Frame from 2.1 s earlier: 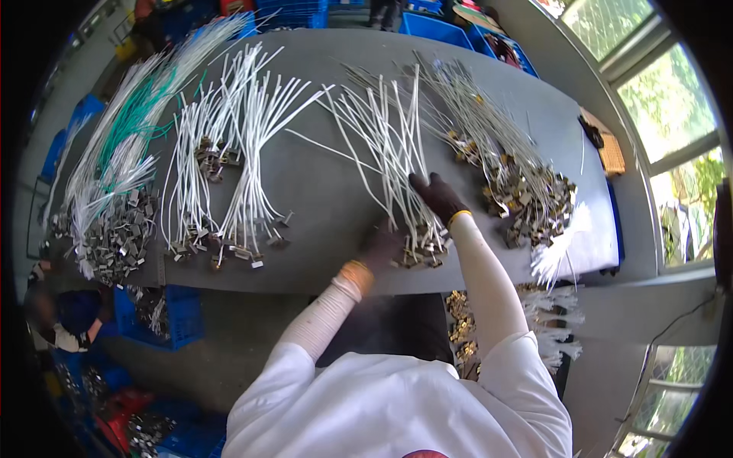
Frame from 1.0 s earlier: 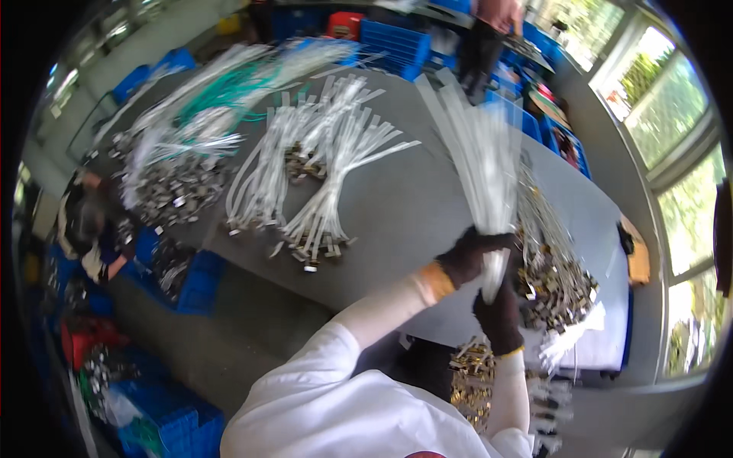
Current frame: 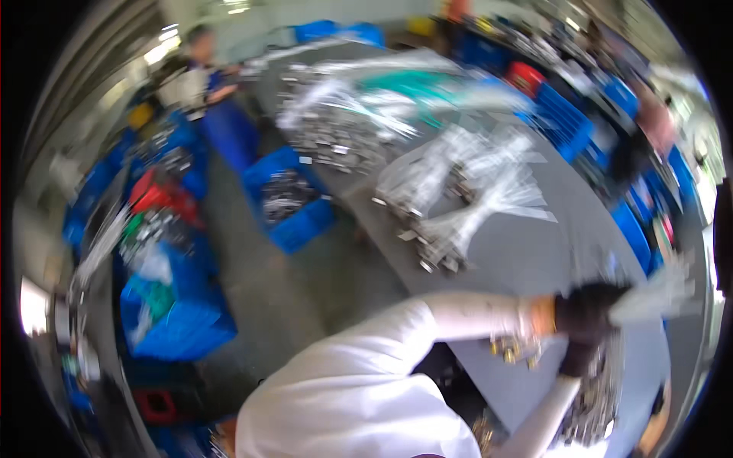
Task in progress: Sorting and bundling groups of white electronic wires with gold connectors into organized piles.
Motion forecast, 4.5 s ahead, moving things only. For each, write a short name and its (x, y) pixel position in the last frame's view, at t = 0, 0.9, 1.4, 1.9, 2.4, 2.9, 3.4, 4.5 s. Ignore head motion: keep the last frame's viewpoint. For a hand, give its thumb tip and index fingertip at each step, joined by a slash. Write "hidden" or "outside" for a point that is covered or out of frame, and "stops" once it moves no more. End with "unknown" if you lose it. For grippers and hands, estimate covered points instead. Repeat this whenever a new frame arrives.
bundle of white wires with gold connectors: (596, 317) (562, 271) (587, 290) (549, 278) (577, 306) (589, 319) (586, 318) (582, 314)
left hand: (613, 326)/(626, 281) (600, 300)/(615, 272) (598, 306)/(606, 293) (587, 312)/(602, 287) (581, 332)/(598, 298) (499, 318)/(507, 287) (501, 316)/(506, 290) (508, 321)/(516, 288)
right hand: (578, 298)/(567, 277) (525, 366)/(527, 369) (525, 353)/(524, 353) (523, 345)/(525, 343) (557, 331)/(585, 315) (582, 303)/(590, 293) (574, 302)/(590, 289) (568, 297)/(580, 282)

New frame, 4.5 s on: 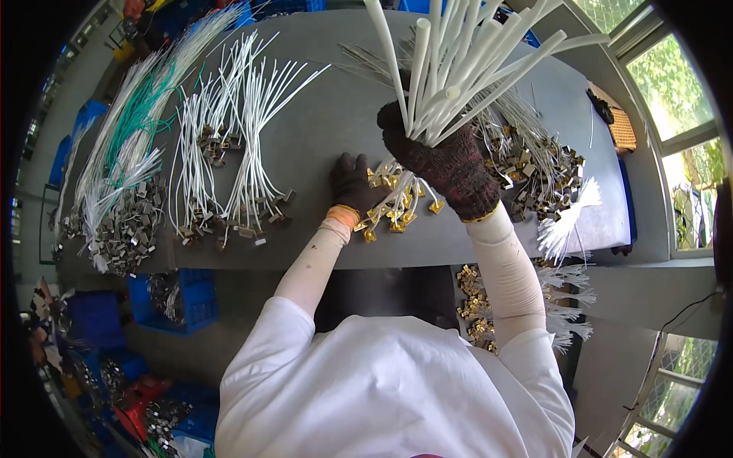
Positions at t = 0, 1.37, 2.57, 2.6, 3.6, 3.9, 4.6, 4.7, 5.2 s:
bundle of white wires with gold connectors: (426, 140) (389, 128) (390, 119) (391, 117) (394, 119) (391, 125) (406, 115) (400, 121) (378, 119)
left hand: (387, 187)/(364, 154) (428, 123)/(417, 78) (423, 118)/(421, 96) (424, 115)/(422, 96) (426, 112)/(423, 105) (427, 118)/(423, 99) (452, 126)/(444, 91) (458, 124)/(448, 78) (438, 111)/(431, 106)
right hand: (387, 142)/(386, 111) (394, 244)/(388, 228) (420, 213)/(421, 209) (414, 215)/(416, 211) (402, 160)/(399, 152) (366, 174)/(389, 112) (379, 164)/(381, 145) (381, 166)/(384, 144) (386, 187)/(397, 159)

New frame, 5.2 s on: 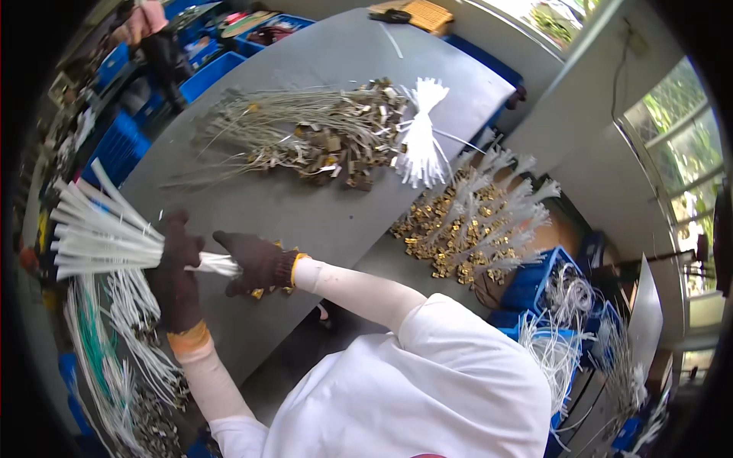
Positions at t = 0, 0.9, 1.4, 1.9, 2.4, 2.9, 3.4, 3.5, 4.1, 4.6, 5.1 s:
bundle of white wires with gold connectors: (172, 254) (176, 277) (177, 270) (182, 267) (184, 268) (177, 269) (190, 250) stops
bunch of white plastic ties: (421, 132) (421, 132) (438, 142) (397, 78) (390, 119) stops
single white plastic tie: hidden hidden hidden hidden hidden (333, 224) hidden hidden hidden hidden (203, 234)
left hand: (173, 228)/(179, 219) (155, 245)/(166, 234) (158, 235)/(168, 225) (164, 239)/(175, 230) (173, 238)/(182, 230) (181, 244)/(178, 218) (206, 237)/(183, 205) (208, 238)/(193, 214) (200, 239)/(191, 228) (199, 244)/(191, 231) (203, 248)/(187, 238)
right hand: (233, 278)/(226, 250) (458, 155)/(460, 155) (448, 150)/(451, 156) (413, 90)/(419, 82) (394, 168)/(397, 165) (332, 247)/(331, 246) (204, 233)/(192, 229) (208, 225)/(196, 220) (220, 301)/(210, 292) (228, 255)/(221, 246) (217, 217)/(212, 211)

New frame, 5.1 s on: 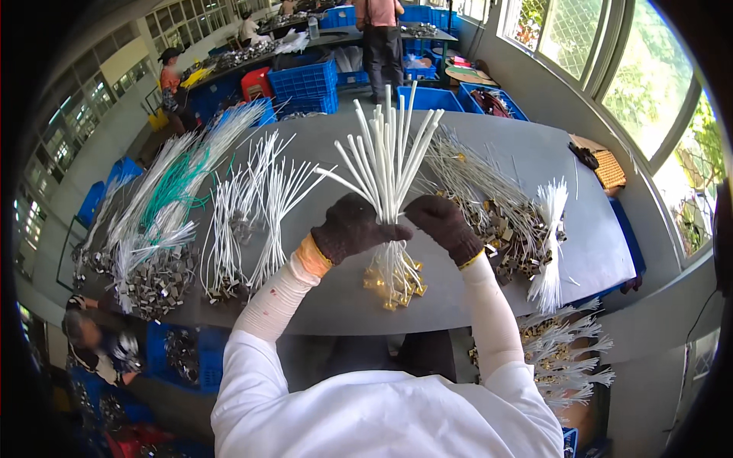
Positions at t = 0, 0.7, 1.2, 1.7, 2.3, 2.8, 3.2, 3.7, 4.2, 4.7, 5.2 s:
bundle of white wires with gold connectors: (388, 220) (400, 211) (385, 220) (386, 223) (391, 224) (386, 219) (385, 219) (387, 220) (384, 222) (389, 226) (384, 221)
single white plastic tie: (392, 218) hidden hidden hidden (402, 231) (392, 239) hidden hidden hidden (392, 228) (390, 223)
left hand: (398, 228)/(388, 210) (408, 252)/(411, 242) (381, 246)/(395, 235) (391, 243)/(393, 233) (398, 246)/(394, 229) (387, 228)/(390, 228) (387, 240)/(387, 230) (391, 247)/(397, 243) (390, 246)/(397, 244) (356, 250)/(358, 241) (387, 247)/(385, 241)
right hand: (413, 216)/(411, 210) (412, 225)/(413, 218) (418, 238)/(414, 219) (407, 236)/(401, 225) (411, 232)/(409, 220) (402, 256)/(396, 255) (438, 222)/(432, 208) (410, 235)/(396, 220) (410, 238)/(402, 226) (426, 209)/(420, 204) (406, 203)/(402, 200)

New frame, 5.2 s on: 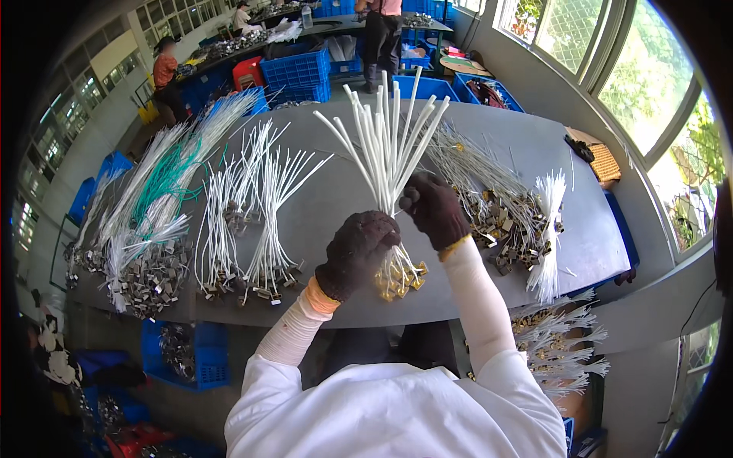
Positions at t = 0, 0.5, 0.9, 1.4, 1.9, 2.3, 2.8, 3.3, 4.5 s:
bundle of white wires with gold connectors: (388, 211) (383, 214) (379, 211) (377, 209) (380, 215) (377, 215) (380, 215) (428, 226) (510, 431)
single white plastic tie: (395, 213) (378, 228) (362, 243) (361, 228) (369, 225) (375, 223) (381, 220) hidden hidden
left hand: (393, 238)/(391, 232) (388, 237)/(390, 230) (377, 233)/(382, 223) (368, 217)/(373, 204) (374, 222)/(369, 201) (379, 234)/(378, 224) (355, 230)/(350, 225) (438, 255)/(433, 238) (437, 317)/(454, 293)
right hand: (410, 193)/(405, 190) (410, 227)/(388, 208) (408, 230)/(395, 201) (393, 226)/(381, 217) (391, 227)/(387, 224) (389, 223)/(384, 224) (419, 206)/(412, 199) (415, 231)/(417, 179) (522, 424)/(523, 427)

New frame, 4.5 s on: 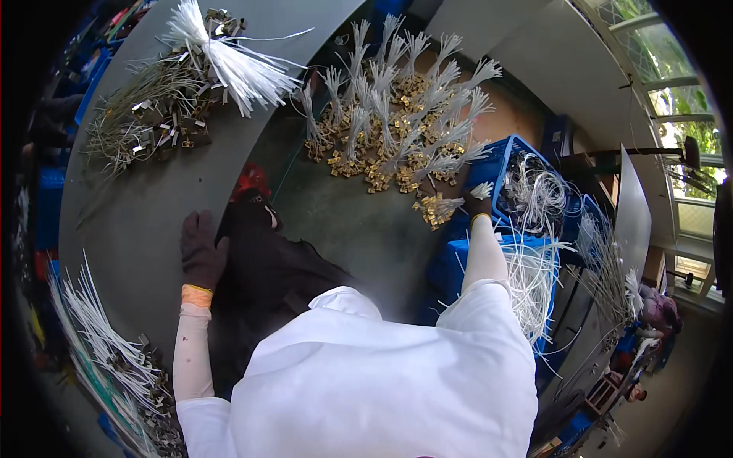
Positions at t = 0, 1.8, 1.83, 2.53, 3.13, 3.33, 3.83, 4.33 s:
bundle of white wires with gold connectors: (114, 338) (125, 337) (125, 345) (76, 343) (61, 354) (64, 343) (57, 334) (59, 342)
left hand: (220, 244)/(201, 215) (133, 330)/(131, 331) (131, 336)/(130, 336) (104, 319)/(81, 312) (68, 328)/(50, 319) (52, 334)/(41, 308) unknown
right hand: (458, 189)/(465, 188) (150, 300)/(149, 296) (150, 301)/(149, 298) (75, 367)/(60, 340) unknown

